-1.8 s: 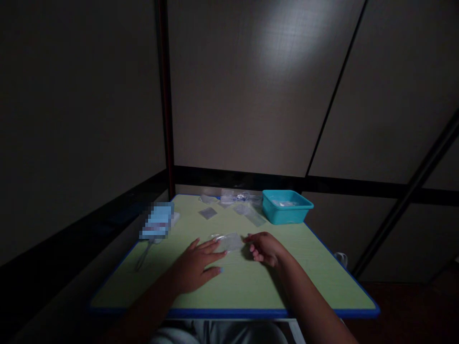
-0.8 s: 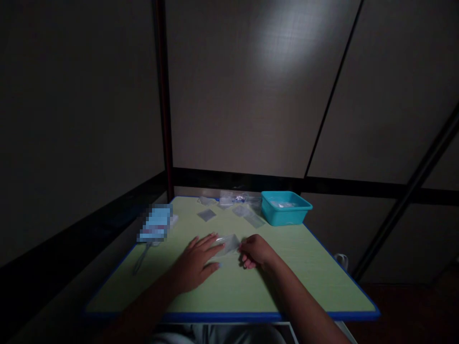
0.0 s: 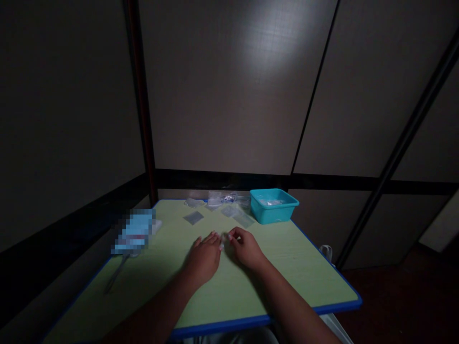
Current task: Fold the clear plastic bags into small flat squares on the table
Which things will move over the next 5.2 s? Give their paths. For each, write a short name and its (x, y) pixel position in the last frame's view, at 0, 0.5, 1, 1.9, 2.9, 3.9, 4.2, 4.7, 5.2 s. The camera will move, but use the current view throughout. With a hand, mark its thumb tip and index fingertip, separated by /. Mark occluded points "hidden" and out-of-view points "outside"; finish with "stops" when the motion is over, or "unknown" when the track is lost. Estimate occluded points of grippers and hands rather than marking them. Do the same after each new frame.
clear plastic bag: (224, 243) (223, 242) (223, 240) (224, 250) (219, 254) (216, 254) (216, 254) (218, 253) (221, 251)
left hand: (220, 248)/(224, 239) (220, 247)/(225, 246) (215, 235)/(215, 241) (214, 249)/(223, 239) (214, 247)/(219, 243) (213, 242)/(217, 242) (213, 242)/(216, 242) (215, 241)/(217, 244) (221, 249)/(219, 253)
right hand: (230, 238)/(227, 238) (228, 237)/(226, 240) (237, 226)/(238, 231) (238, 238)/(238, 235) (230, 263)/(226, 250) (227, 253)/(223, 251) (225, 256)/(222, 250) (227, 251)/(223, 249) (227, 242)/(225, 241)

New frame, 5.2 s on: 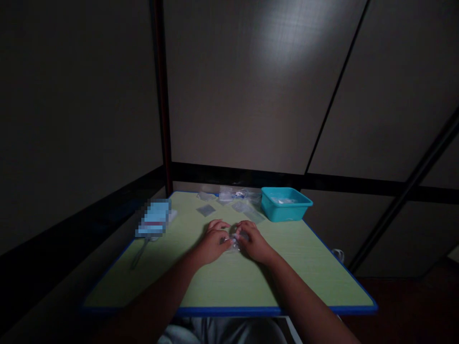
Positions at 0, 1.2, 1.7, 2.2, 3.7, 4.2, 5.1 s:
clear plastic bag: (232, 244) (232, 243) (232, 242) (231, 243) (229, 243) (232, 242) (222, 240)
left hand: (232, 241)/(230, 245) (229, 234)/(230, 240) (229, 234)/(231, 239) (231, 232)/(231, 230) (219, 236)/(232, 233) (230, 245)/(233, 230) (258, 261)/(251, 233)
right hand: (238, 235)/(236, 234) (238, 250)/(243, 243) (238, 245)/(242, 243) (240, 241)/(243, 242) (241, 247)/(239, 245) (243, 237)/(241, 233) (244, 236)/(241, 223)

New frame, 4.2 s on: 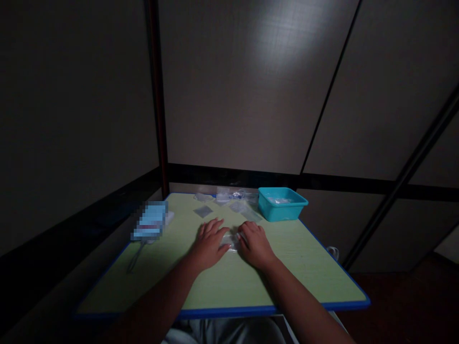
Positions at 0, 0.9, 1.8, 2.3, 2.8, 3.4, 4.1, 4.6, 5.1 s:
clear plastic bag: (230, 243) (220, 241) (231, 243) (229, 241) (230, 243) stops
left hand: (228, 246)/(231, 231) (256, 261)/(249, 233) (233, 252)/(226, 229) (249, 254)/(238, 235) (230, 250)/(220, 232) (232, 261)/(234, 240) (225, 255)/(230, 247) stops
right hand: (241, 238)/(239, 234) (242, 236)/(239, 224) (241, 239)/(240, 223) (241, 239)/(239, 225) (241, 238)/(239, 223) (243, 232)/(243, 220) (251, 237)/(250, 243) (250, 235)/(252, 241) (249, 235)/(246, 238)

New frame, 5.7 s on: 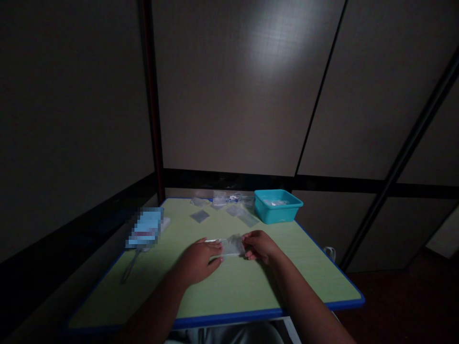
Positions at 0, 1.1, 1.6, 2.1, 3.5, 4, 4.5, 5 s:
clear plastic bag: (229, 247) (235, 245) (239, 242) (237, 242) (236, 239) (231, 238) stops
left hand: (222, 261)/(227, 252) (229, 266)/(237, 249) (231, 268)/(240, 247) (229, 266)/(238, 250) (228, 264)/(238, 250) (227, 265)/(234, 254) (228, 264)/(234, 254) (227, 252)/(232, 251)

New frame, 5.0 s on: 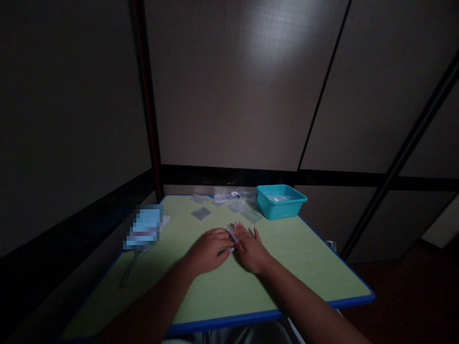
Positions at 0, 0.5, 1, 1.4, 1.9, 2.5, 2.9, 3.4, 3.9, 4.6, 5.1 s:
clear plastic bag: (232, 236) (226, 237) (225, 237) (224, 242) stops
left hand: (232, 250)/(237, 249) (220, 229)/(222, 226) (221, 231)/(221, 228) (220, 236)/(221, 229) (222, 248)/(221, 240) (222, 253)/(219, 242) (222, 236)/(219, 238) (216, 225)/(217, 231) (217, 226)/(219, 232) (225, 253)/(220, 241) (225, 253)/(219, 241)
right hand: (236, 242)/(232, 226) (235, 244)/(232, 225) (230, 247)/(225, 229) (223, 255)/(223, 233) (223, 256)/(227, 227) (226, 253)/(224, 231) (228, 254)/(221, 235) (226, 260)/(219, 239) (225, 265)/(218, 242) (231, 251)/(226, 232) (230, 255)/(222, 239)

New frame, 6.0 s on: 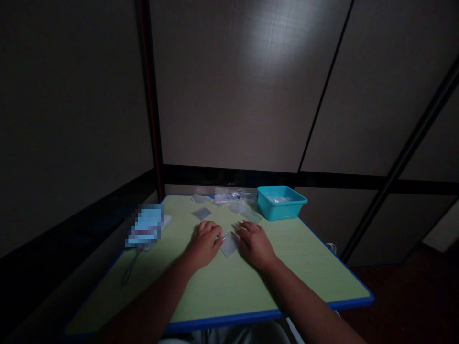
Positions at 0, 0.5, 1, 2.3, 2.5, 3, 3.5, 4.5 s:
left hand: (223, 239)/(222, 238) (226, 251)/(223, 239) (229, 257)/(223, 240) (229, 256)/(228, 237) (230, 258)/(229, 236) (232, 259)/(229, 235) (230, 255)/(227, 233) (231, 254)/(225, 231)
right hand: (239, 239)/(234, 231) (235, 249)/(229, 236) (233, 252)/(226, 239) (237, 243)/(230, 235) (234, 247)/(230, 240) (235, 251)/(229, 241) stops

